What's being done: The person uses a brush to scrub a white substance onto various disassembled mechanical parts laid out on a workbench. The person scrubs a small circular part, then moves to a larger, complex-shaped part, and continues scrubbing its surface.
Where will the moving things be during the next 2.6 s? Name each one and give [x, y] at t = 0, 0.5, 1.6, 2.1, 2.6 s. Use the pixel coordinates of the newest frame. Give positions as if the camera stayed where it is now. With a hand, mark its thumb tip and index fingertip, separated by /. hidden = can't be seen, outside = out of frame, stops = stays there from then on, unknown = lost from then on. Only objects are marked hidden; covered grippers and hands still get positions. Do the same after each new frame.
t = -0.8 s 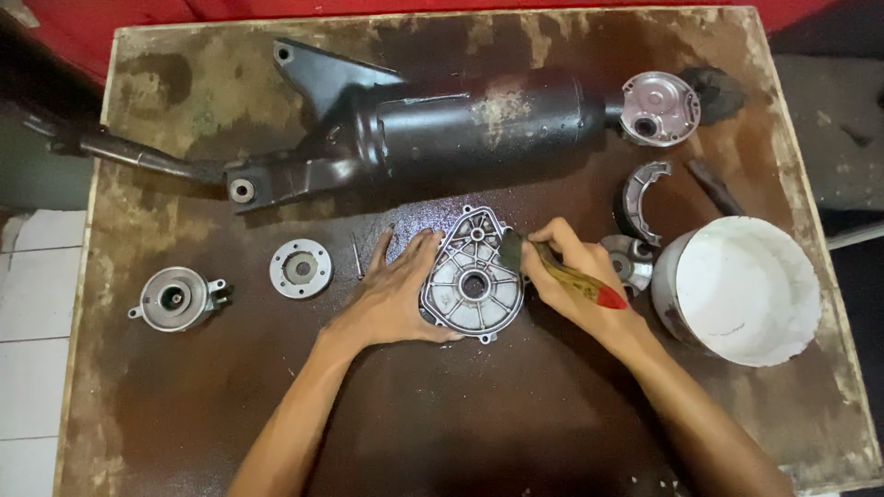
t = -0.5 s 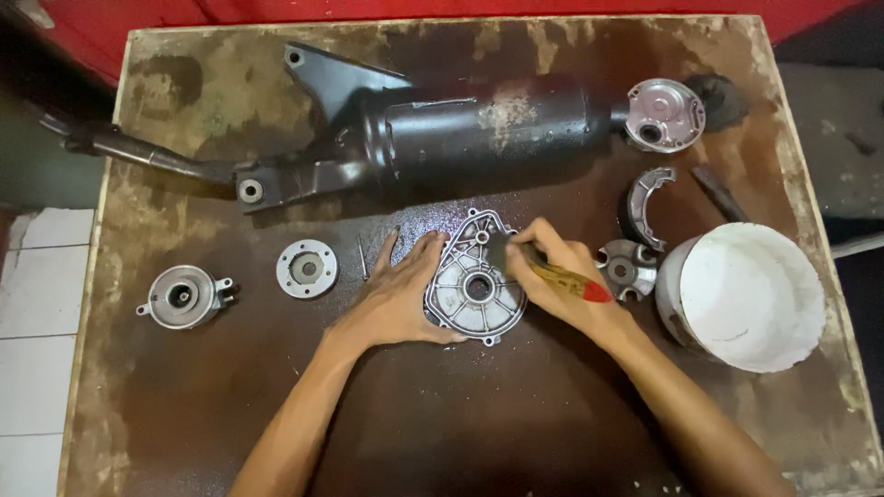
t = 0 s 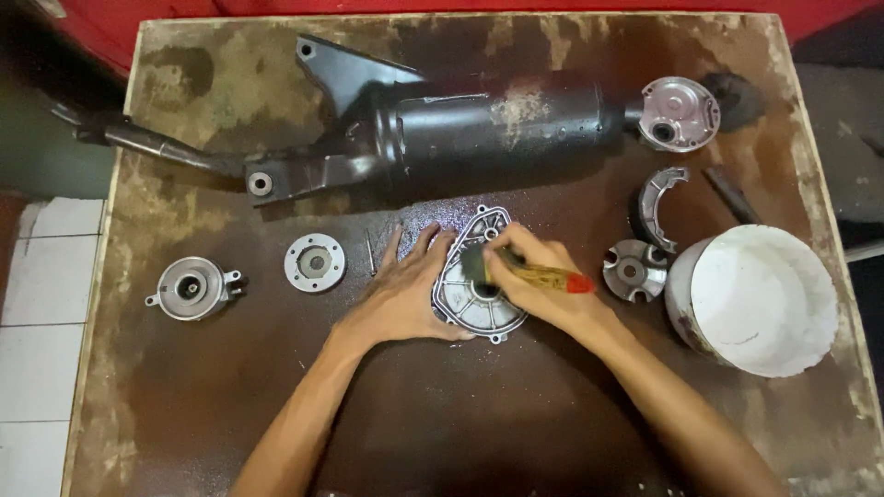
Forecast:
yellow paintbrush with red tip: [526, 275] [513, 287] [539, 297] [554, 298] [554, 287]
left hand: [463, 353]/[442, 231] [464, 346]/[444, 231] [466, 349]/[475, 253] [464, 347]/[473, 252] [458, 345]/[463, 253]
right hand: [491, 259]/[491, 257] [474, 284]/[472, 283] [502, 295]/[496, 287] [511, 291]/[506, 285] [511, 267]/[509, 252]

